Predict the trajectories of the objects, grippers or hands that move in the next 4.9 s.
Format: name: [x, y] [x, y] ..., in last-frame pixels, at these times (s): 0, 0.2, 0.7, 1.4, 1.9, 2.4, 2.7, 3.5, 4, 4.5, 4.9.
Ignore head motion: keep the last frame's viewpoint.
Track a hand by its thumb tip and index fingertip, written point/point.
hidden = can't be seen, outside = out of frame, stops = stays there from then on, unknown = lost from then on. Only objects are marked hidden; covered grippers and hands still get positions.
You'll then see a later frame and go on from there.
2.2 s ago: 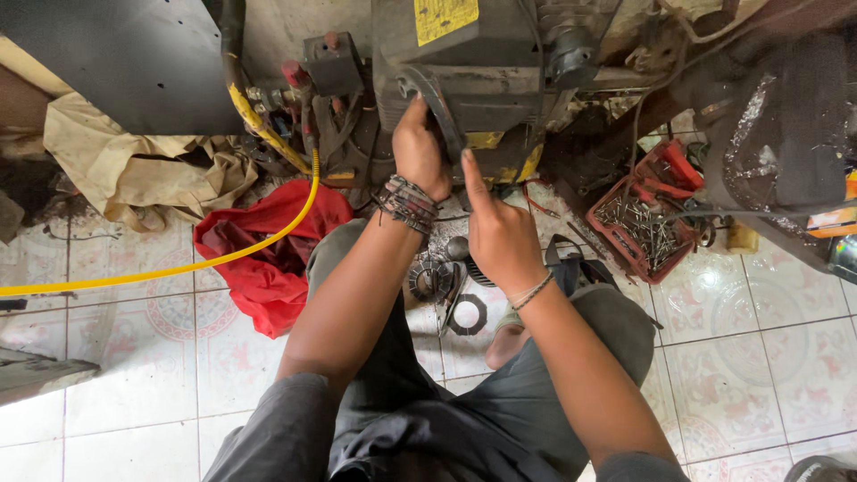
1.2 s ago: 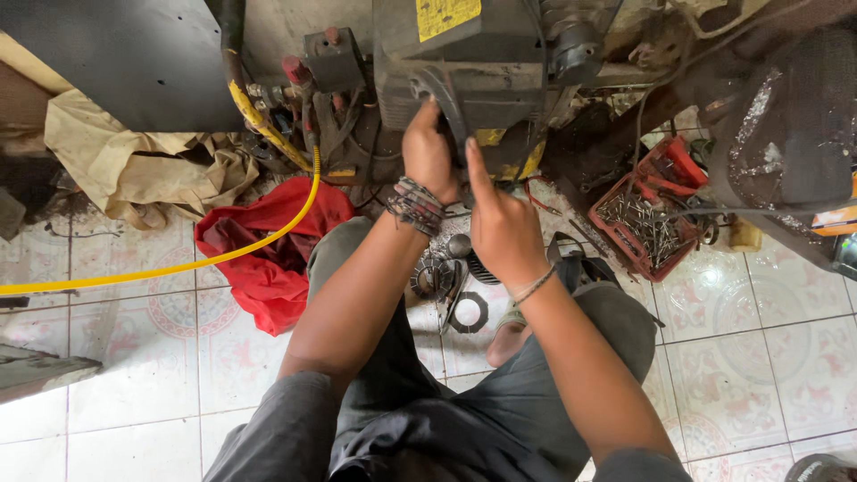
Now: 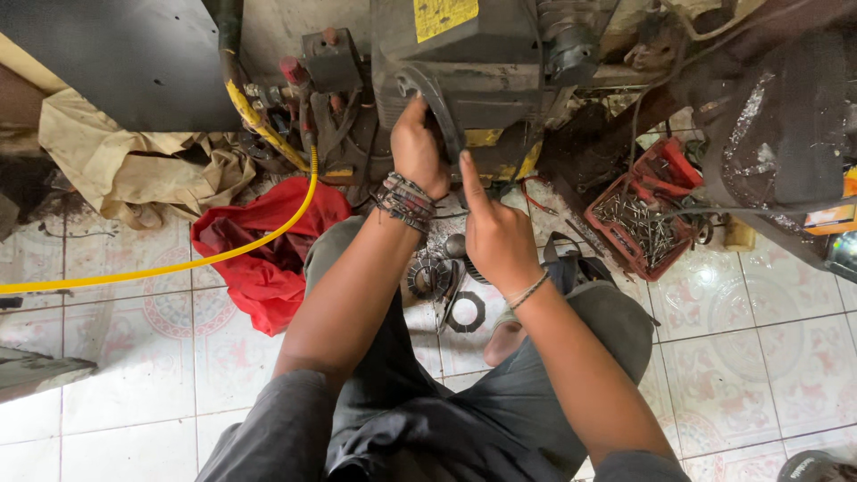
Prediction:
curved grey brake shoe: [437, 106] [455, 107] [438, 109] [438, 108] [456, 107] [452, 108] [462, 114] [457, 109] [447, 109] [465, 110] [464, 114]
hacksaw blade with orange tip: [454, 129] [466, 97] [455, 127] [457, 127] [464, 99] [464, 111] [472, 98] [468, 111] [464, 125] [475, 94] [475, 98]
left hand: [433, 114]/[457, 101] [448, 114]/[468, 101] [426, 103]/[451, 90] [424, 103]/[450, 94] [448, 120]/[469, 111] [443, 119]/[459, 103] [459, 127]/[476, 115] [447, 124]/[467, 108] [444, 107]/[469, 92] [462, 122]/[482, 111] [462, 126]/[479, 112]
right hand: [480, 202]/[465, 150] [486, 180]/[476, 126] [481, 205]/[468, 155] [479, 208]/[463, 156] [483, 183]/[473, 128] [489, 196]/[476, 142] [494, 185]/[482, 130] [491, 194]/[479, 140] [486, 205]/[469, 151] [494, 183]/[481, 122] [492, 185]/[483, 126]

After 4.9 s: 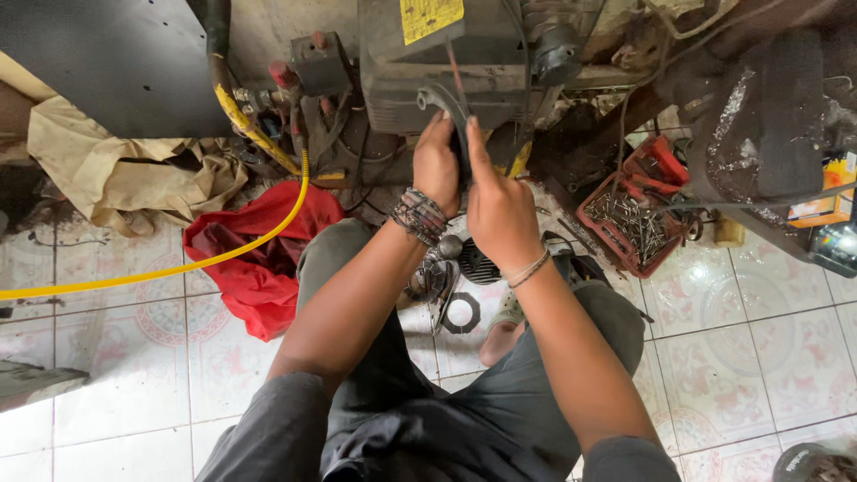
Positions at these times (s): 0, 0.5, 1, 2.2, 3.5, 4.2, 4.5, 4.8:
curved grey brake shoe: [453, 111] [439, 107] [451, 108] [456, 111] [437, 108] [427, 97] [429, 100] [434, 101]
hacksaw blade with orange tip: [462, 94] [457, 123] [458, 96] [465, 90] [450, 121] [530, 110] [533, 114] [493, 116]
left hand: [451, 124]/[468, 109] [427, 110]/[447, 92] [449, 126]/[465, 109] [450, 125]/[465, 108] [427, 112]/[445, 94] [413, 84]/[434, 94] [416, 85]/[434, 96] [421, 89]/[442, 96]
right hand: [481, 180]/[470, 122] [481, 202]/[465, 150] [483, 183]/[470, 129] [487, 176]/[474, 119] [474, 205]/[455, 149] [527, 167]/[555, 119] [523, 169]/[545, 122] [501, 177]/[513, 127]

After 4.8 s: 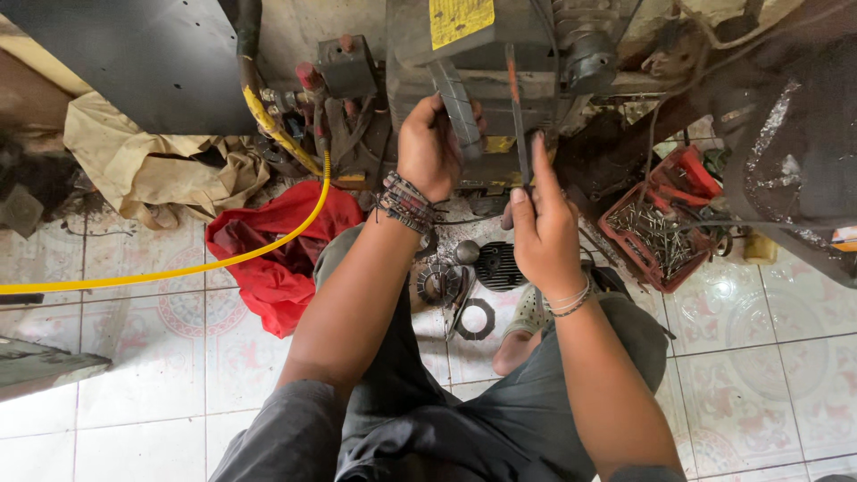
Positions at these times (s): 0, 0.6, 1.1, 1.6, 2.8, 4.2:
curved grey brake shoe: [458, 108] [499, 100] [495, 101] [445, 102] [465, 118] [487, 119]
hacksaw blade with orange tip: [518, 127] [551, 129] [544, 128] [486, 138] [482, 124] [501, 105]
left hand: [445, 97]/[466, 103] [497, 128]/[488, 139] [499, 127]/[505, 122] [422, 92]/[430, 86] [456, 108]/[465, 120] [483, 124]/[490, 107]
right hand: [524, 190]/[539, 139] [550, 181]/[549, 137] [545, 184]/[539, 145] [512, 208]/[503, 156] [513, 205]/[494, 147] [523, 199]/[510, 136]

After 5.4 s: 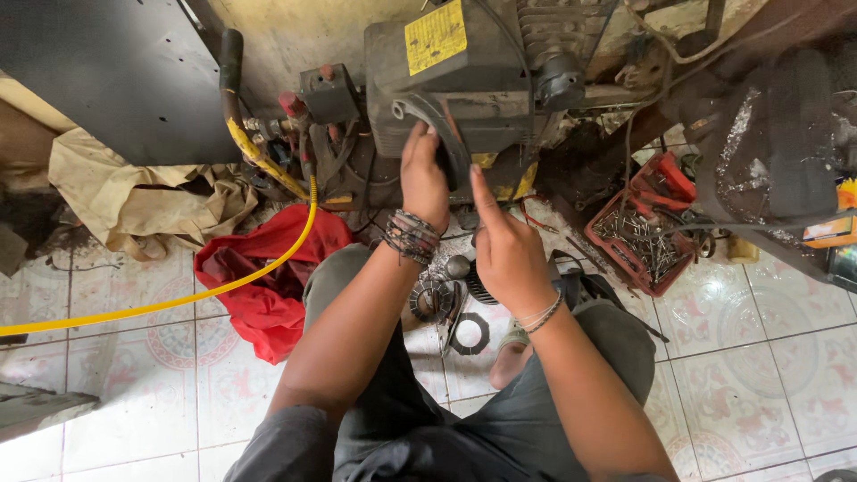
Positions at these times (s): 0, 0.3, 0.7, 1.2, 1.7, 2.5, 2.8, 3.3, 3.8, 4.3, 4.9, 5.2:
curved grey brake shoe: [441, 131] [453, 134] [468, 142] [463, 146] [444, 143] [442, 137] [461, 143] [437, 139] [433, 137] [432, 134] [453, 141] [420, 135]
hacksaw blade with orange tip: [462, 142] [470, 133] [477, 127] [474, 132] [460, 141] [457, 141] [471, 128] [452, 141] [451, 146] [450, 140] [460, 125] [441, 153]
left hand: [427, 136]/[428, 115] [442, 134]/[438, 119] [466, 153]/[475, 138] [458, 145]/[469, 129] [434, 129]/[432, 118] [432, 133]/[449, 125] [451, 138]/[465, 127] [427, 134]/[442, 125] [421, 129]/[436, 125] [424, 125]/[441, 129] [449, 138]/[464, 136] [398, 119]/[422, 125]
right hand: [493, 224]/[474, 170] [501, 215]/[483, 161] [505, 213]/[491, 157] [498, 219]/[483, 158] [488, 226]/[469, 167] [486, 225]/[468, 168] [496, 216]/[485, 154] [481, 222]/[466, 167] [482, 226]/[464, 173] [481, 219]/[465, 164] [488, 209]/[471, 150] [477, 227]/[454, 175]

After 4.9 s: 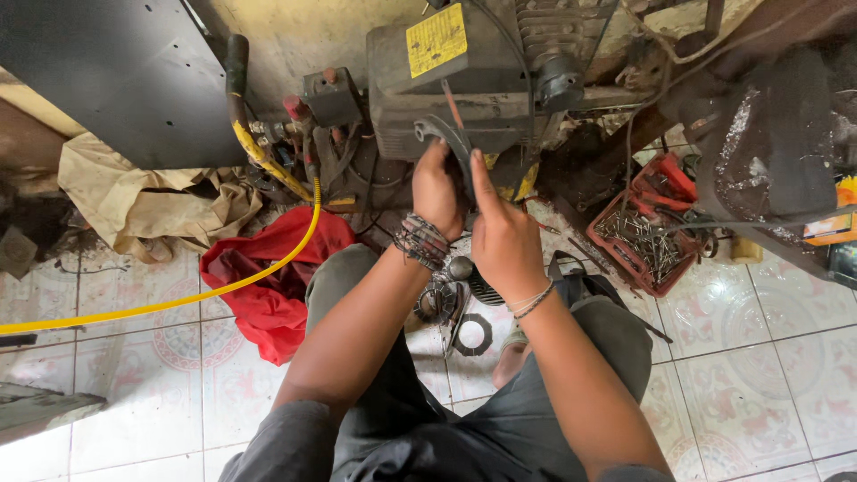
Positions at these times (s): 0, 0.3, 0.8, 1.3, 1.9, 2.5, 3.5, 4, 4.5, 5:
curved grey brake shoe: [455, 145] [423, 139] [423, 138] [423, 140] [453, 146] [445, 142] [436, 136] [441, 140] [454, 142] [465, 145]
hacksaw blade with orange tip: [462, 129] [444, 156] [445, 156] [443, 155] [459, 129] [458, 142] [456, 146] [456, 140] [462, 135] [466, 119]
left hand: [451, 141]/[466, 140] [401, 123]/[425, 129] [404, 132]/[420, 136] [408, 125]/[420, 131] [442, 140]/[463, 141] [432, 139]/[447, 129] [442, 142]/[455, 130] [434, 133]/[436, 119] [446, 139]/[459, 130] [466, 142]/[471, 130]
right hand: [490, 211]/[473, 153] [479, 229]/[457, 177] [481, 228]/[460, 178] [475, 226]/[455, 176] [489, 213]/[472, 157] [492, 221]/[474, 169] [488, 225]/[467, 172] [487, 219]/[468, 165] [491, 213]/[474, 158] [489, 203]/[476, 145]

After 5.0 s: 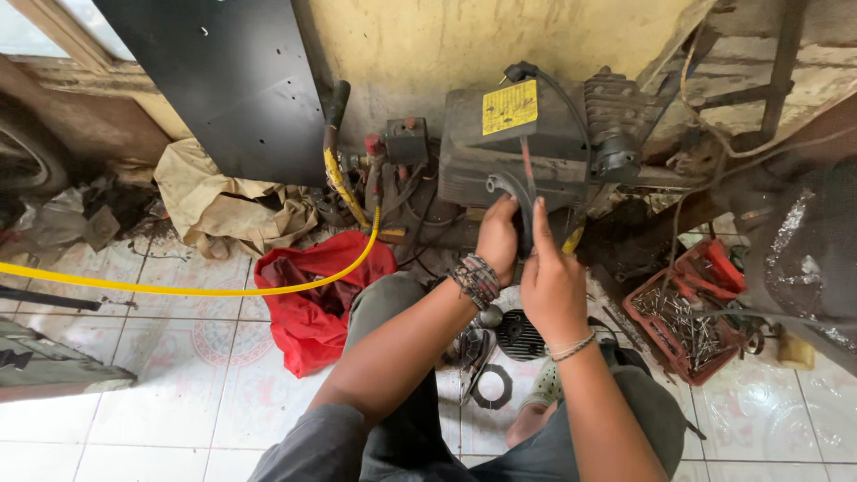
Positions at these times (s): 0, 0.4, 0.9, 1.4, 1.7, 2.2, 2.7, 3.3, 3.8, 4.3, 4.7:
curved grey brake shoe: [520, 199] [517, 199] [523, 206] [518, 201] [497, 189] [516, 199] [511, 195] [490, 184] [501, 188] stops
hacksaw blade with orange tip: [530, 177] [527, 177] [532, 181] [528, 183] [512, 193] [527, 177] [525, 181] [512, 200] [519, 197] stops
left hand: [522, 198]/[527, 187] [514, 199]/[525, 192] [518, 201]/[528, 198] [514, 197]/[522, 193] [494, 181]/[509, 175] [511, 199]/[523, 193] [512, 195]/[525, 188] [484, 176]/[496, 165] [496, 186]/[505, 171] [506, 185]/[516, 171] [493, 189]/[502, 179]
right hand: [540, 255]/[537, 201] [539, 257]/[535, 202] [547, 256]/[542, 204] [543, 258]/[538, 207] [534, 267]/[524, 216] [540, 256]/[534, 202] [540, 259]/[532, 205] [533, 275]/[523, 222] [539, 271]/[531, 218] stops

